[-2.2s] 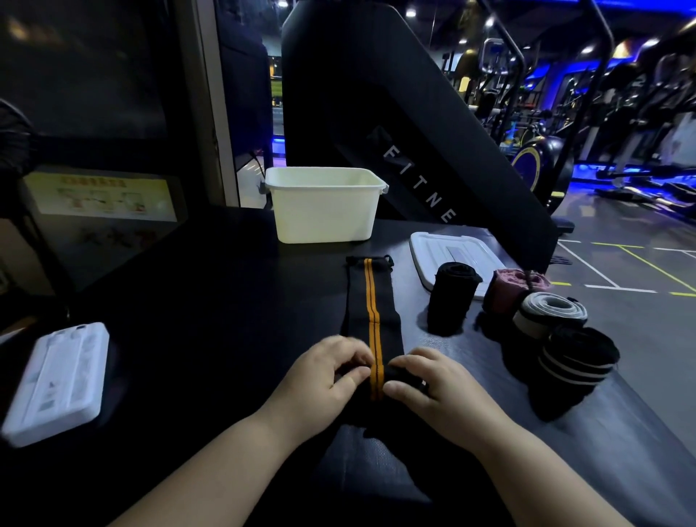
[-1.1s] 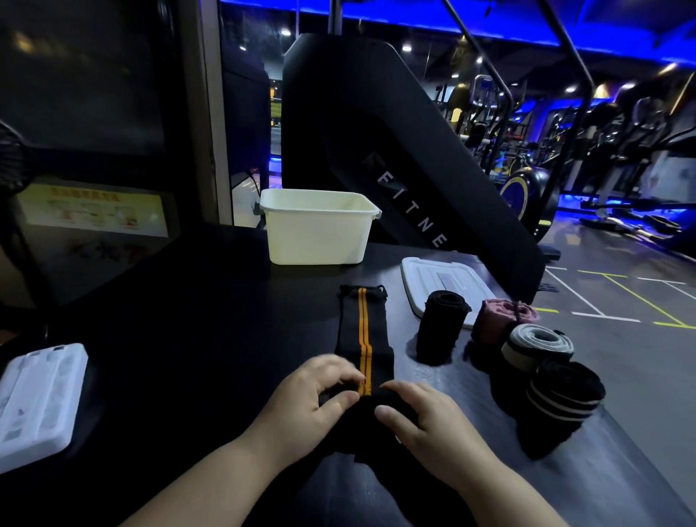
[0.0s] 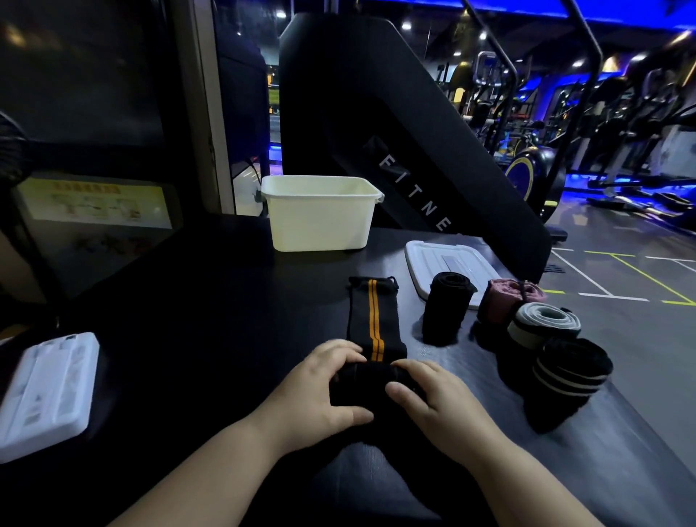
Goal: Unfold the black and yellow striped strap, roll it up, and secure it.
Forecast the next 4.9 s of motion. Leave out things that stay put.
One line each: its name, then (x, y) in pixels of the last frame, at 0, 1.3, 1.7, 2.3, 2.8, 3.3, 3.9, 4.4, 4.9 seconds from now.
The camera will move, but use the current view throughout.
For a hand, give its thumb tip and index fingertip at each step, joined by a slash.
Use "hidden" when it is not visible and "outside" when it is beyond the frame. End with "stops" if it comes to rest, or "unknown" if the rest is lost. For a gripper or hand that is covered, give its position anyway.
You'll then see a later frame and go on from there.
black strap with yellow stripes: (373, 353) (374, 364) (378, 364) (384, 365) (376, 365) (378, 355) (376, 349) (376, 348) (386, 356)
left hand: (372, 409)/(370, 363) (378, 414)/(379, 360) (375, 409)/(379, 371) (377, 405)/(382, 374) (379, 399)/(375, 376) (385, 386)/(372, 372) (374, 368)/(360, 345) (371, 358)/(362, 353) (375, 345)/(383, 351)
right hand: (386, 381)/(385, 357) (385, 341)/(396, 360) (387, 357)/(385, 335) (386, 340)/(399, 338) (376, 343)/(386, 337) (397, 330)/(394, 348) (390, 360)/(396, 358) (389, 360)/(398, 345) (382, 402)/(394, 353)

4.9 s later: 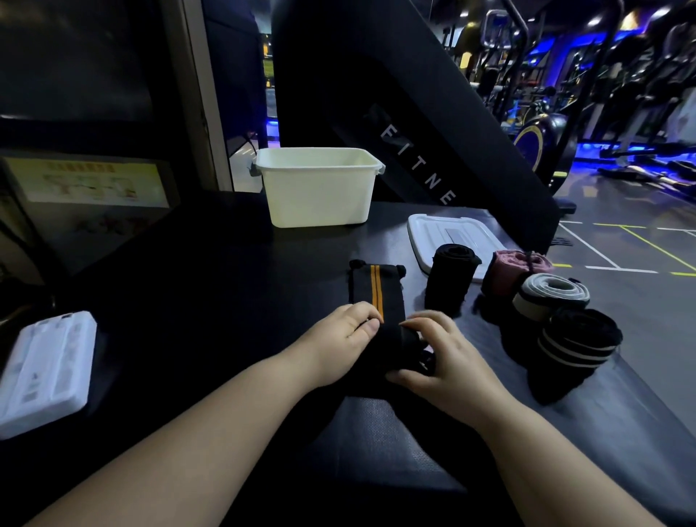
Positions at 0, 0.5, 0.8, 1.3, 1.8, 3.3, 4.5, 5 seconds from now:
black strap with yellow stripes: (386, 330) (382, 320) (381, 311) (380, 306) (375, 306) (371, 308) (373, 290) (368, 291)
left hand: (375, 319)/(383, 325) (381, 351)/(384, 313) (379, 332)/(378, 306) (375, 304)/(368, 291) (379, 323)/(371, 298) (375, 311)/(365, 299) (369, 308)/(351, 260) (373, 315)/(362, 275)
right hand: (383, 375)/(395, 327) (389, 344)/(392, 316) (386, 330)/(386, 303) (386, 335)/(387, 297) (388, 323)/(390, 296) (383, 301)/(386, 295) (375, 327)/(388, 296) (382, 307)/(385, 279)

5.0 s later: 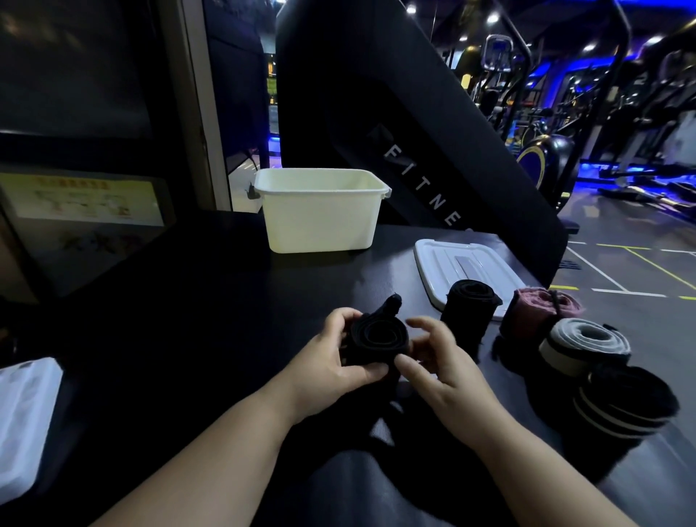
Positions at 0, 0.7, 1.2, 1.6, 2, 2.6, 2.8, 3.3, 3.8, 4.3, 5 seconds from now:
black strap with yellow stripes: (377, 339) (380, 348) (386, 355) (390, 359) (391, 361) (385, 366) (382, 369) stops
left hand: (383, 367)/(370, 318) (406, 389)/(379, 325) (404, 398)/(392, 336) (404, 397)/(381, 327) (404, 401)/(381, 330) (393, 409)/(386, 346) (392, 413)/(387, 350) (393, 414)/(392, 347) (393, 409)/(394, 333) (393, 407)/(392, 336) (393, 407)/(389, 338)
right hand: (395, 363)/(397, 325) (403, 344)/(407, 342) (413, 327)/(413, 324) (412, 334)/(410, 339) (410, 337)/(404, 340) (414, 350)/(404, 346) (415, 361)/(410, 350) (409, 357)/(422, 364) (435, 332)/(422, 346) (427, 346)/(432, 325) (439, 322)/(433, 356)

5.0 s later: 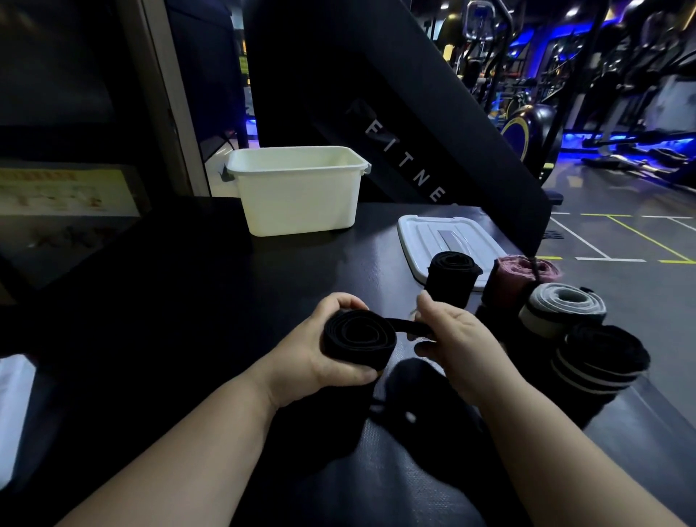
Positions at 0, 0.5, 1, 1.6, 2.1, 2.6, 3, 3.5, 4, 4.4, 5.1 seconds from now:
black strap with yellow stripes: (359, 340) (365, 344) (361, 346) (360, 345) (353, 342) (351, 341) (357, 337) (359, 343) (354, 322) (351, 315) (363, 341)
left hand: (373, 379)/(369, 313) (379, 387)/(377, 319) (373, 387)/(372, 321) (373, 384)/(371, 321) (365, 384)/(365, 318) (362, 382)/(362, 316) (369, 376)/(365, 313) (372, 382)/(369, 316) (374, 353)/(355, 295) (381, 344)/(354, 291) (384, 389)/(370, 319)
right hand: (417, 293)/(412, 328) (435, 308)/(431, 314) (410, 303)/(416, 325) (425, 306)/(416, 295) (407, 336)/(397, 336) (392, 336)/(400, 336) (416, 308)/(413, 316) (411, 332)/(416, 309) (410, 321)/(409, 317) (384, 312)/(386, 326) (377, 321)/(386, 332)

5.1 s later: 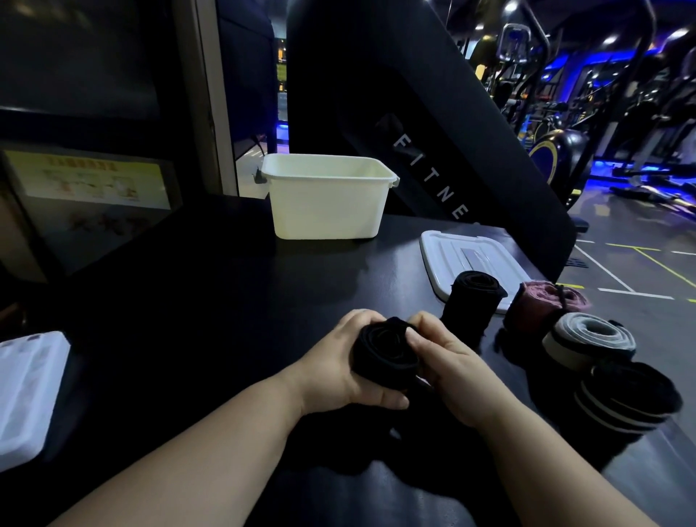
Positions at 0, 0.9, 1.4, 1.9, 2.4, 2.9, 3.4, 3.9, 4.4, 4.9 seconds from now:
black strap with yellow stripes: (385, 352) (381, 330) (373, 320) (378, 319) (369, 317) (390, 325) (394, 326) (390, 330) (394, 328) (406, 330)
left hand: (401, 403)/(392, 331) (401, 359)/(376, 317) (387, 331)/(358, 307) (389, 328)/(363, 305) (369, 320)/(357, 300) (395, 338)/(383, 311) (392, 337)/(385, 303) (372, 344)/(384, 320) (367, 344)/(352, 336) (377, 346)/(369, 332)
right hand: (401, 334)/(408, 346) (402, 336)/(405, 342) (402, 327)/(395, 352) (405, 329)/(397, 349) (390, 330)/(386, 359) (405, 339)/(416, 340) (404, 345)/(395, 309) (397, 351)/(383, 304) (395, 353)/(387, 312) (402, 355)/(399, 311)

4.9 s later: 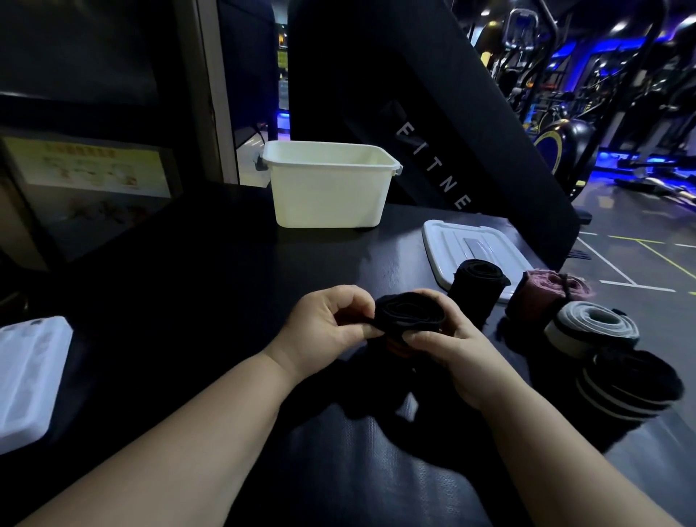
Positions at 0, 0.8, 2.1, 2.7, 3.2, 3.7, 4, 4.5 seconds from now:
black strap with yellow stripes: (408, 317) (400, 318) (390, 319) (404, 322) (392, 322) (388, 325) (395, 326) (408, 327)
left hand: (379, 333)/(372, 319) (375, 305)/(380, 294) (387, 350)/(386, 280) (392, 335)/(397, 295) (395, 341)/(387, 297) (383, 309)/(367, 309) (376, 297)/(373, 316) (376, 308)/(364, 299)
right hand: (404, 342)/(401, 299) (391, 340)/(399, 299) (378, 368)/(393, 317) (410, 354)/(417, 299) (393, 348)/(432, 310) (405, 336)/(416, 321) (389, 360)/(414, 315) (407, 362)/(408, 305)

